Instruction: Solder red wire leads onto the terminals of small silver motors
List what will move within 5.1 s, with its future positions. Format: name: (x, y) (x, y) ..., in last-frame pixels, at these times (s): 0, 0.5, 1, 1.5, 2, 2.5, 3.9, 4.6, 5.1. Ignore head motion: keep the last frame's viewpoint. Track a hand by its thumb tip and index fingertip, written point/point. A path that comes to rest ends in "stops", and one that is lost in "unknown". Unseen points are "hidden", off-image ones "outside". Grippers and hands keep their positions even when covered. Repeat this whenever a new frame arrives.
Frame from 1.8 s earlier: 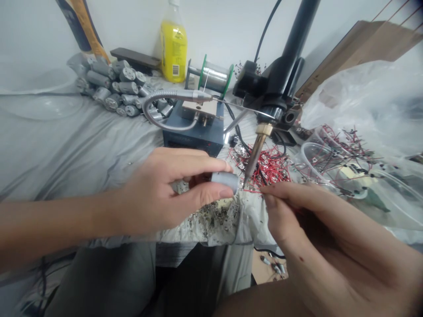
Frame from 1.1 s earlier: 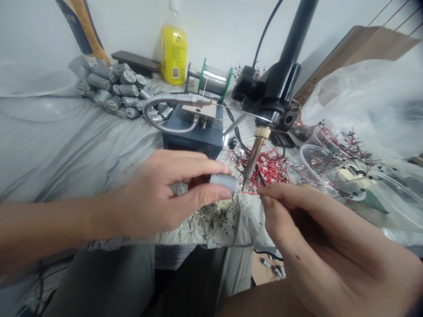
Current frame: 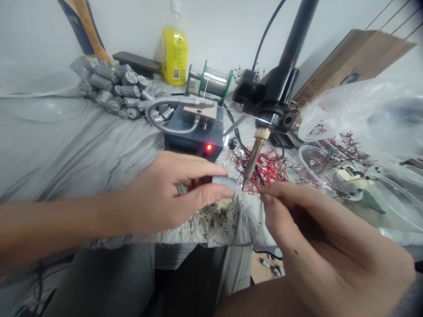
red wire lead: (252, 192) (252, 191) (275, 187) (267, 188) (256, 188) (254, 189) (255, 189) (252, 190) (251, 191)
right hand: (278, 194)/(268, 200) (274, 195)/(263, 200) (292, 200)/(286, 198) (287, 199)/(277, 197) (277, 199)/(265, 203) (277, 198)/(261, 201) (278, 196)/(266, 204) stops

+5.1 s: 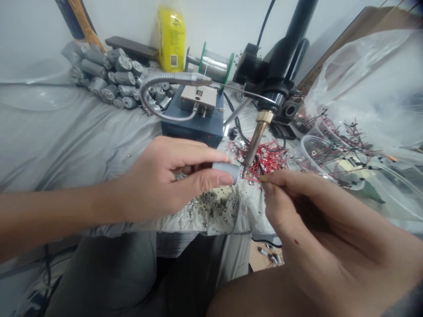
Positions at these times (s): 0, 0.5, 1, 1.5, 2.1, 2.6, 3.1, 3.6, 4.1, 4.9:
left hand: (239, 181)/(237, 174) (240, 183)/(238, 175) (239, 183)/(238, 173) (233, 176)/(232, 166) (233, 178)/(237, 170) (233, 179)/(236, 170) (235, 183)/(237, 174) (230, 178)/(235, 170) (232, 179)/(235, 169) (234, 180)/(238, 172)

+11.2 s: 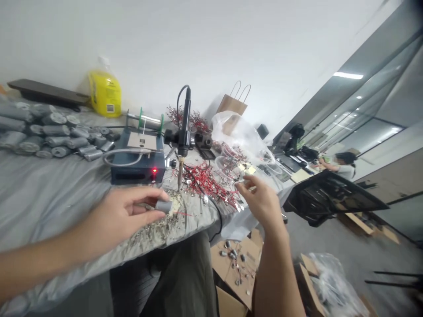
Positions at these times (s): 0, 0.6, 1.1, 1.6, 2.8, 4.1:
small silver motor: (163, 206) (165, 208) (165, 210) (164, 206) (162, 198) (166, 192)
red wire lead: (182, 214) (183, 215) (181, 219) (180, 214) (177, 200) (182, 196)
black wire lead: hidden hidden hidden (241, 163) (217, 172) (191, 196)
left hand: (167, 211)/(166, 202) (168, 212)/(169, 202) (166, 213)/(172, 205) (165, 212)/(171, 202) (162, 196)/(166, 193) (168, 199)/(170, 186)
right hand: (236, 183)/(240, 180) (247, 150)/(250, 156) (240, 156)/(242, 147) (245, 157)/(243, 154) (215, 175)/(214, 186) (186, 196)/(188, 203)

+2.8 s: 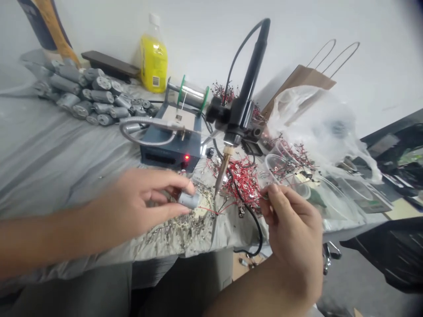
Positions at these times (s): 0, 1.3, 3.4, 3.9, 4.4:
small silver motor: (188, 200) (195, 194) (193, 197) stops
red wire lead: (209, 210) (214, 202) (214, 205) (213, 202) (210, 203)
black wire lead: (272, 180) (225, 201) (232, 205) hidden hidden
left hand: (189, 199)/(195, 194) (196, 204)/(203, 190) (193, 200)/(198, 191) (188, 197)/(195, 190) (186, 197)/(195, 192)
right hand: (269, 185)/(262, 199) (218, 199)/(219, 208) (239, 213)/(232, 219) unknown

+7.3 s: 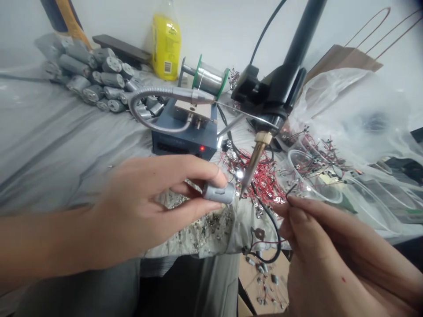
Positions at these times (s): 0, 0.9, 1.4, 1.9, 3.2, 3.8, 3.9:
small silver motor: (219, 192) (222, 190) (221, 192) (219, 194) (220, 195) (221, 201) (221, 202)
red wire lead: (250, 201) hidden hidden hidden (245, 213) (246, 218) (246, 219)
black wire lead: (290, 191) (285, 191) (263, 205) (256, 211) stops
left hand: (218, 197)/(224, 187) (210, 191)/(225, 185) (212, 191)/(226, 188) (211, 192)/(226, 192) (215, 194)/(224, 193) (213, 202)/(224, 194) (213, 202)/(223, 196)
right hand: (288, 208)/(294, 201) (284, 205)/(291, 198) (280, 214)/(270, 220) (265, 219)/(258, 219) (269, 219)/(261, 223) stops

